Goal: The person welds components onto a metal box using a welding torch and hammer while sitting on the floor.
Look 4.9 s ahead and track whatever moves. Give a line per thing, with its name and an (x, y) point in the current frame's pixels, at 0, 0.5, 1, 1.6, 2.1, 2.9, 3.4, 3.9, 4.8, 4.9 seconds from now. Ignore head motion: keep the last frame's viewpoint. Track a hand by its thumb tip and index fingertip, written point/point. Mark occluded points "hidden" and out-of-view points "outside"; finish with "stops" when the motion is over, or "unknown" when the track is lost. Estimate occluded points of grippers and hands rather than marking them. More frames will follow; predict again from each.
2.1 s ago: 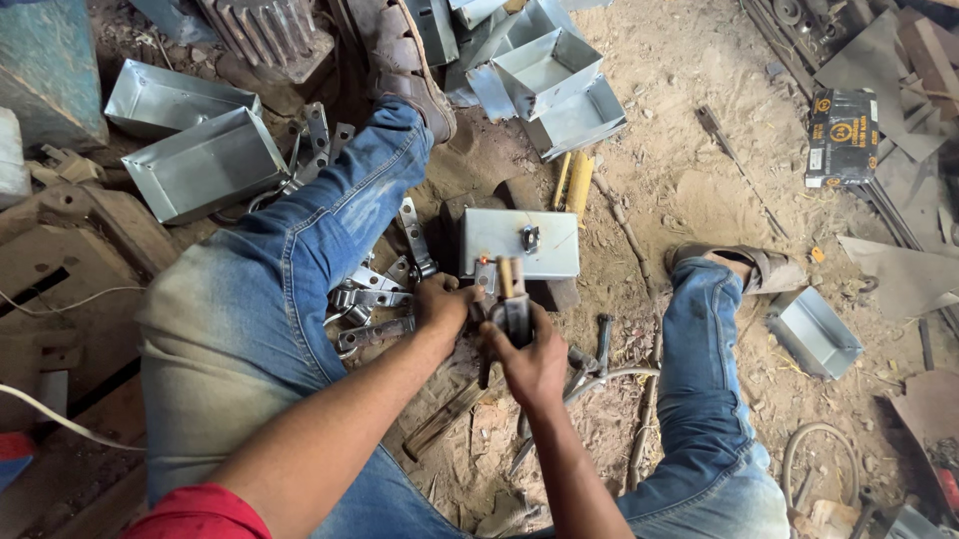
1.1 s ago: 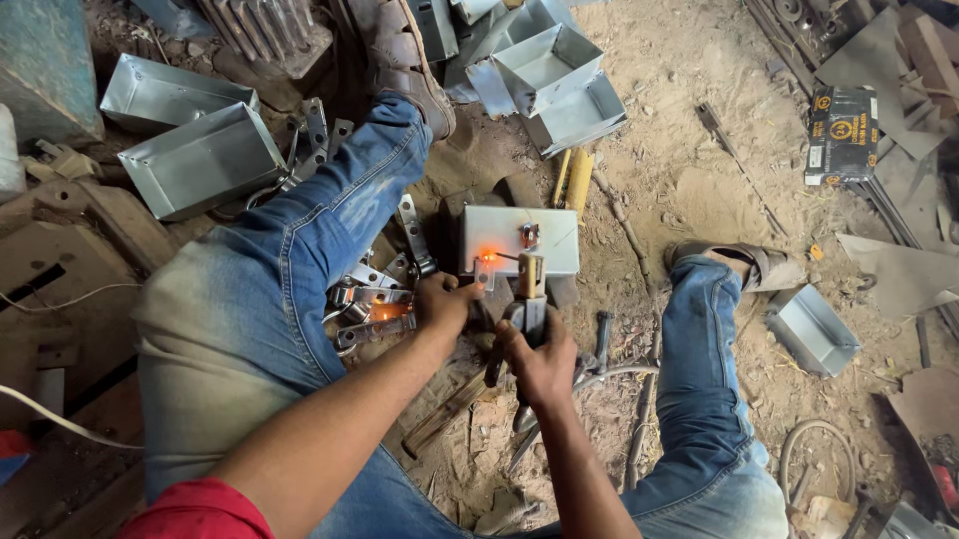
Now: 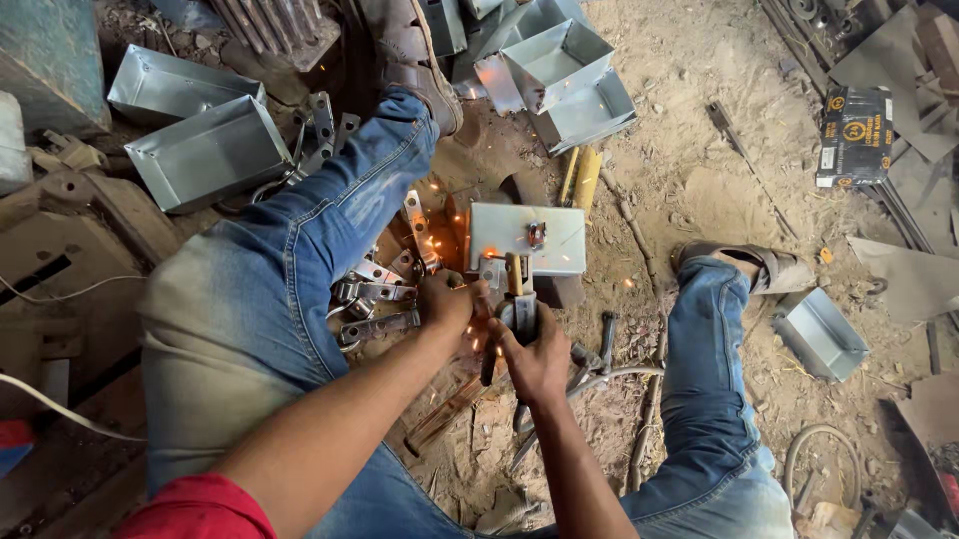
welding electrode holder: (521, 301) (522, 305) (547, 301) (531, 306) (523, 304) (552, 306) (540, 308) (538, 309) (527, 316) (530, 311)
left hand: (483, 286)/(468, 286) (483, 285)/(467, 283) (486, 286)/(461, 289) (483, 283)/(480, 291) (480, 291)/(484, 298) (482, 285)/(485, 297) (479, 284)/(483, 299) (506, 369)/(483, 372) (496, 364)/(479, 355) (501, 365)/(481, 352)
right hand: (497, 320)/(511, 315) (494, 324)/(512, 318) (518, 322)/(530, 316) (503, 328)/(521, 316) (496, 326)/(516, 321) (524, 320)/(532, 313) (511, 330)/(527, 317) (511, 328)/(526, 325) (505, 334)/(514, 321) (503, 333)/(511, 327)

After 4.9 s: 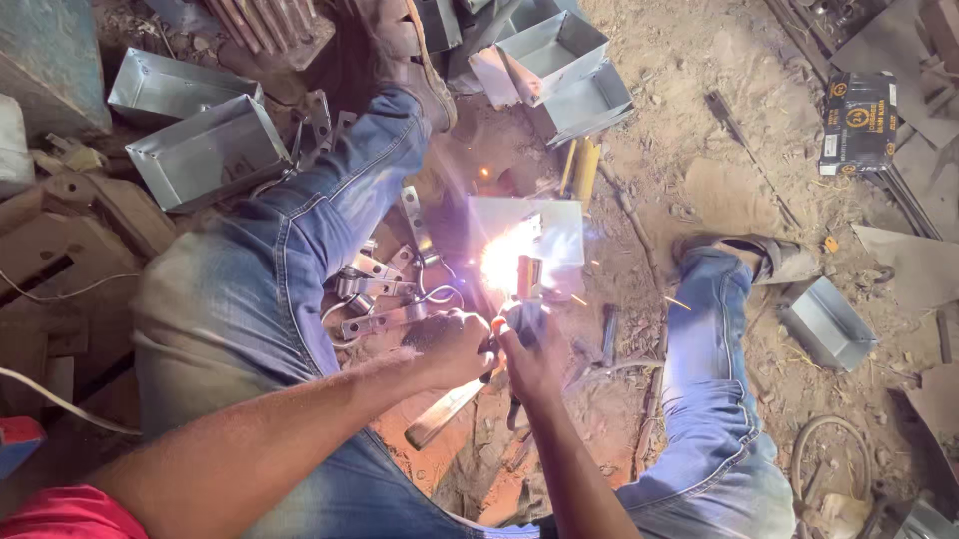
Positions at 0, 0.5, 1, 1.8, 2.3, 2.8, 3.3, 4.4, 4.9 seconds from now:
welding electrode holder: (527, 304) (525, 308) (544, 313) (480, 323) (483, 323) (483, 326) (528, 323) (622, 330) (619, 324)
left hand: (500, 359)/(481, 346) (494, 363)/(472, 348) (498, 371)/(482, 355) (457, 389)/(442, 380) (452, 384)/(447, 372) (446, 385)/(446, 370) (482, 390)/(474, 364) (520, 501)/(530, 477) (512, 464)/(533, 439)
right hand: (501, 326)/(510, 321) (497, 327)/(506, 316) (512, 330)/(524, 320) (466, 355)/(498, 313) (459, 349)/(471, 317) (460, 354)/(478, 309) (497, 346)/(513, 327) (585, 344)/(596, 342) (590, 337)/(597, 337)

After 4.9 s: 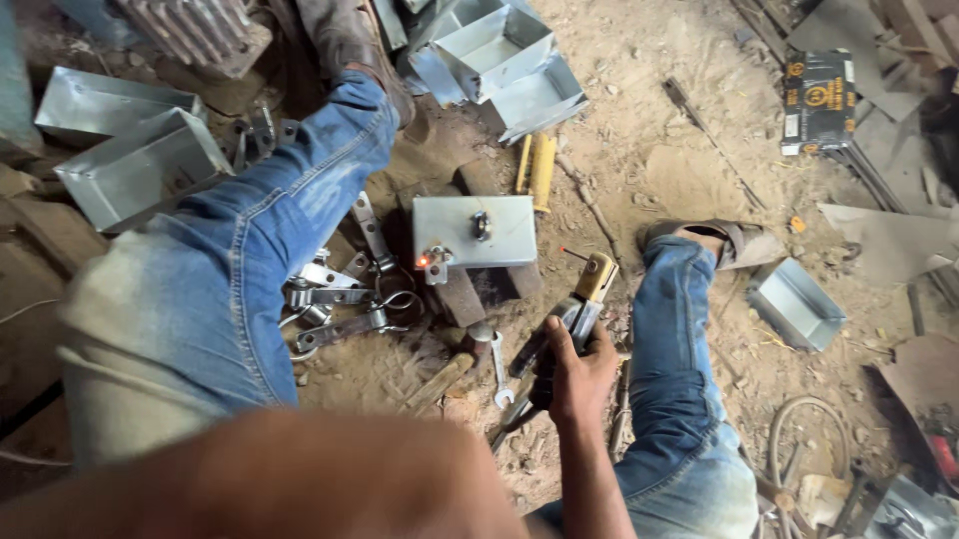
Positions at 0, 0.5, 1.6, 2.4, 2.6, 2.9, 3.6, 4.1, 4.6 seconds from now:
welding electrode holder: (581, 307) (590, 322) (568, 308) (566, 260) (563, 258) (556, 252) stops
small metal bracket with hole: hidden (458, 178) (498, 199) (505, 200) stops
left hand: (473, 448)/(495, 423) (454, 187)/(469, 171) (499, 195)/(502, 180) (499, 189)/(504, 175) (500, 188)/(505, 175) (504, 179)/(505, 175) (496, 190)/(499, 173) (497, 193)/(500, 178) (501, 181)/(504, 179)
right hand: (553, 321)/(561, 321) (587, 319)/(583, 307) (537, 319)/(566, 312) (530, 289)/(575, 268) (527, 283)/(574, 260) (520, 278)/(570, 258) stops

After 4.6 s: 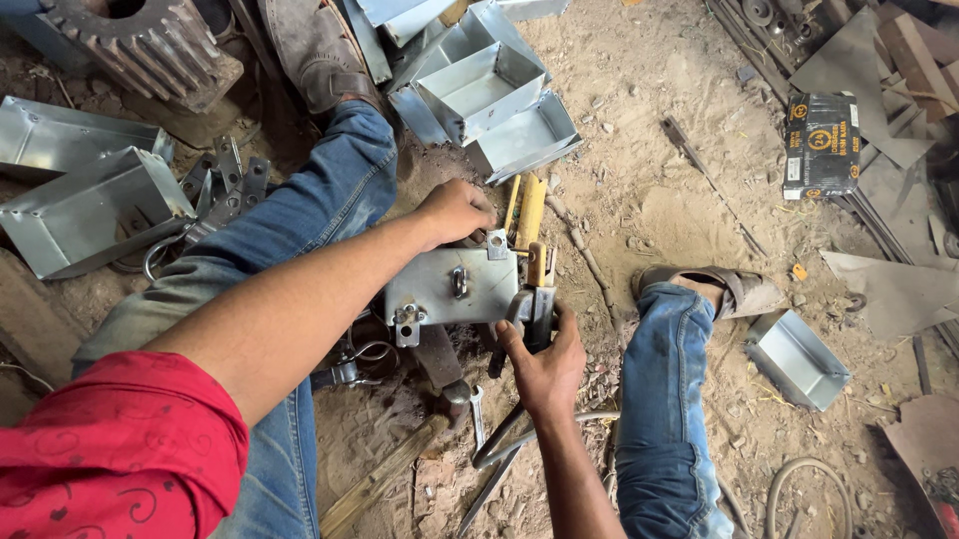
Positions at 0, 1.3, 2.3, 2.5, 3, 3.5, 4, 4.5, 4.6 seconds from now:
left hand: (490, 223)/(493, 221) (503, 199)/(493, 215) (502, 199)/(492, 219) (501, 198)/(491, 218) (500, 200)/(489, 220) (503, 202)/(489, 222) (494, 201)/(486, 220) stops
right hand: (501, 325)/(555, 305) (504, 328)/(554, 306) (504, 332)/(557, 308) (505, 329)/(561, 307) (505, 331)/(558, 312) (514, 333)/(537, 315) (509, 324)/(546, 306) (500, 327)/(554, 306) (499, 328)/(554, 306)

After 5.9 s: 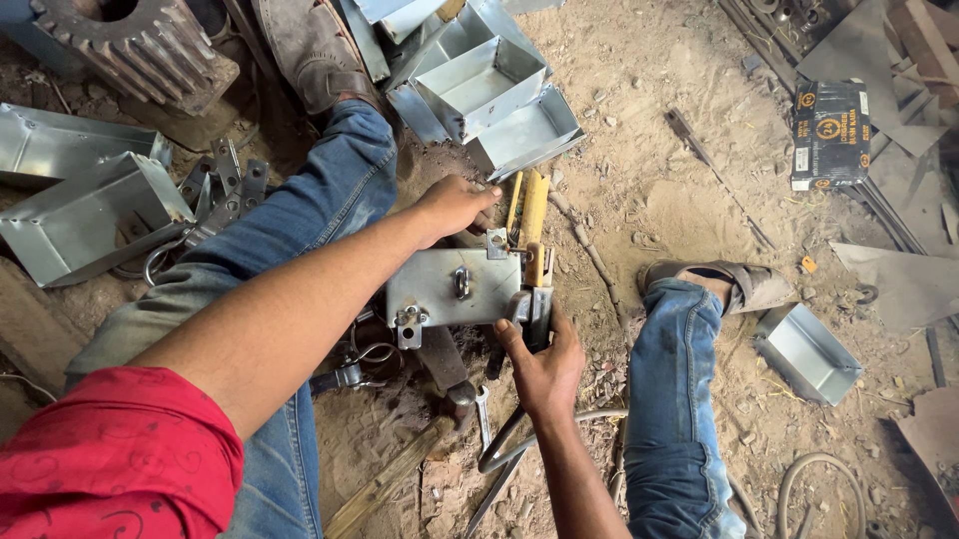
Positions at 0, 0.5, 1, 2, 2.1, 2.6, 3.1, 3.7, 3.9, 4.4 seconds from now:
left hand: (499, 194)/(488, 218) (498, 192)/(490, 215) (498, 192)/(491, 216) (499, 195)/(488, 218) (499, 195)/(489, 219) (490, 229)/(490, 219) (489, 230)/(489, 219) (489, 229)/(491, 217) (491, 232)/(492, 221) (490, 223)/(490, 219)
right hand: (501, 328)/(553, 306) (503, 331)/(534, 311) (511, 321)/(552, 304) stops

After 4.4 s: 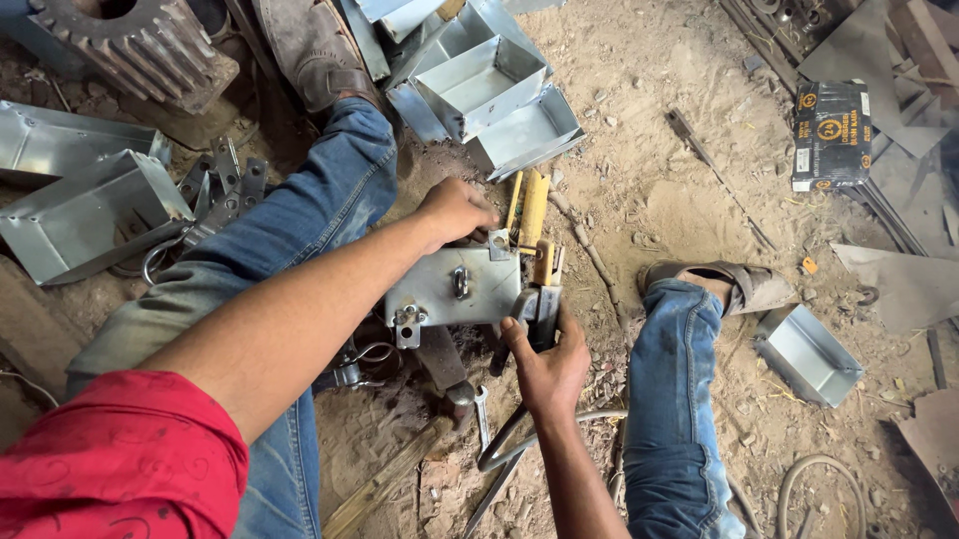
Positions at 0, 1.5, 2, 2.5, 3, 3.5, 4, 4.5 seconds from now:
welding electrode holder: (544, 298) (541, 301) (541, 305) (540, 309) (565, 311) (566, 310) (563, 307) (545, 311)
left hand: (494, 222)/(494, 218) (500, 196)/(493, 219) (500, 198)/(493, 215) (503, 201)/(496, 218) (498, 200)/(495, 218) (498, 225)/(494, 225) (494, 234)/(493, 230) (459, 171)/(464, 166)
right hand: (508, 324)/(556, 304) (504, 330)/(556, 304) (505, 330)/(552, 306) (507, 333)/(537, 315) (527, 336)/(559, 316) (528, 334)/(569, 310) (527, 335)/(568, 310) (514, 352)/(566, 307)

